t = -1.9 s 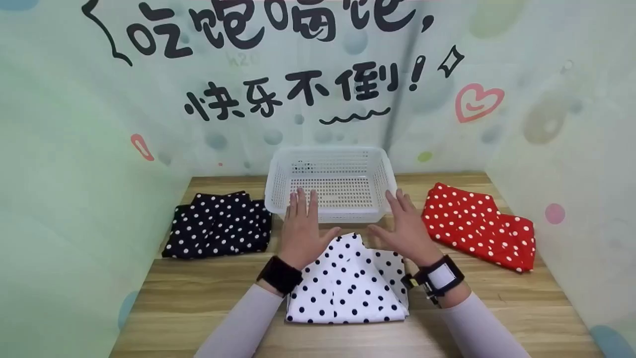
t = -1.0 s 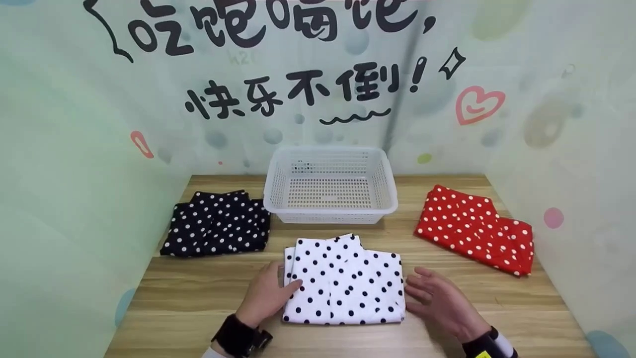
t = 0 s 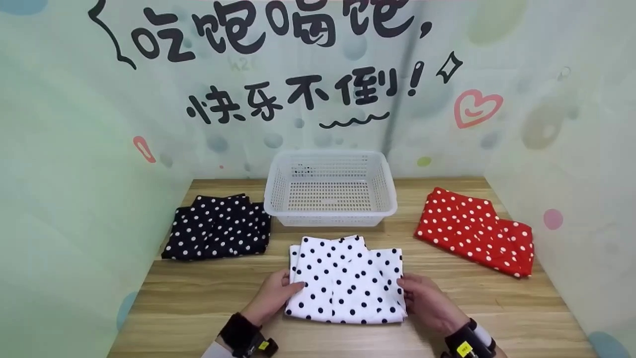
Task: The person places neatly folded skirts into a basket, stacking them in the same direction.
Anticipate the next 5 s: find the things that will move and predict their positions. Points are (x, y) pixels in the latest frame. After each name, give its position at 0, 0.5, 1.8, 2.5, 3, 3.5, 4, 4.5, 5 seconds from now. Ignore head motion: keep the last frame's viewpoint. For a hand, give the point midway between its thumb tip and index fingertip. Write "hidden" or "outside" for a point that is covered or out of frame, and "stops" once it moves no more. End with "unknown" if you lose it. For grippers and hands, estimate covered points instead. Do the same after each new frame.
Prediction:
white skirt with black polka dots: (346, 282) (348, 285) (360, 245) (346, 196) (347, 181) (334, 181) (334, 180) (331, 193) (331, 193)
left hand: (303, 273) (310, 277) (312, 245) (303, 200) (303, 177) (296, 178) (298, 177) stops
right hand: (388, 272) (378, 280) (400, 239) (387, 186) (384, 177) (372, 177) (371, 175) (382, 169) (383, 170)

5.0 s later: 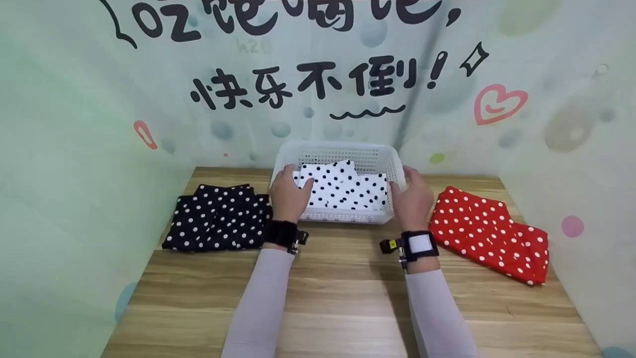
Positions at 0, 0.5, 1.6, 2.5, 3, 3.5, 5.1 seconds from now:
red skirt with white polka dots: (489, 236) (489, 236) (489, 236) (486, 237) (487, 236) (484, 238) (469, 245)
left hand: (303, 166) (349, 177) (436, 234) (443, 229) (438, 230) (429, 230) (435, 242)
right hand: (395, 167) (405, 178) (473, 219) (531, 253) (537, 254) (534, 254) (503, 251)

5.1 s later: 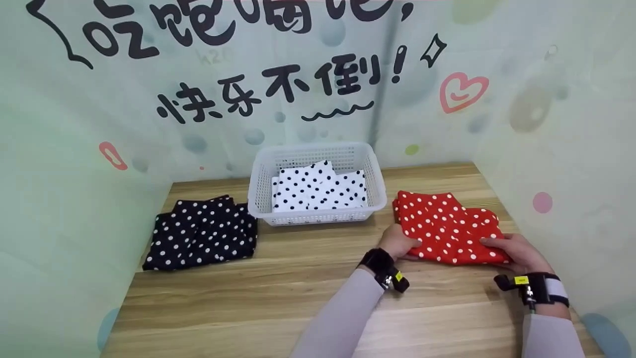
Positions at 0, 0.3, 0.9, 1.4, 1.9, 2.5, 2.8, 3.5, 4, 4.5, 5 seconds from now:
red skirt with white polka dots: (449, 231) (451, 232) (456, 227) (418, 199) (385, 184) (346, 178) (334, 177) (325, 176) (324, 175) (321, 181) (316, 188)
left hand: (416, 232) (419, 232) (432, 222) (379, 192) (343, 182) (306, 177) (295, 175) (287, 176) (287, 175) (279, 173) (265, 167)
right hand: (482, 232) (477, 230) (470, 222) (449, 195) (416, 180) (381, 173) (370, 174) (363, 173) (362, 174) (365, 173) (372, 168)

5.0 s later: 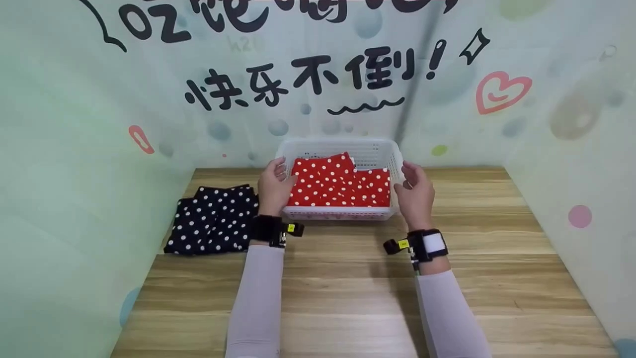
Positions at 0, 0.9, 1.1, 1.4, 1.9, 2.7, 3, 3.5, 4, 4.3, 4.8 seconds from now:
black skirt with white polka dots: (221, 221) (221, 221) (221, 221) (221, 221) (221, 221) (221, 221) (225, 221) (229, 232) (232, 248) (244, 257) (266, 265)
left hand: (289, 160) (274, 168) (270, 170) (260, 177) (231, 187) (183, 213) (186, 221) (188, 226) (192, 248) (206, 260) (230, 263)
right hand: (398, 167) (356, 174) (339, 181) (303, 211) (283, 231) (269, 230) (266, 234) (269, 233) (268, 239) (271, 244) (294, 256)

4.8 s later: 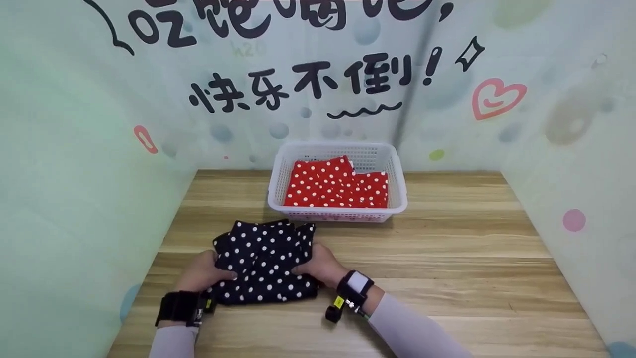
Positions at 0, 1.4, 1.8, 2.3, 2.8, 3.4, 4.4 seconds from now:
black skirt with white polka dots: (264, 264) (363, 274) (361, 274) (362, 275) (364, 271) (363, 271) (364, 216)
left hand: (229, 262) (323, 271) (323, 269) (323, 272) (326, 270) (328, 270) (320, 214)
right hand: (292, 256) (393, 271) (393, 271) (401, 274) (394, 271) (394, 276) (402, 223)

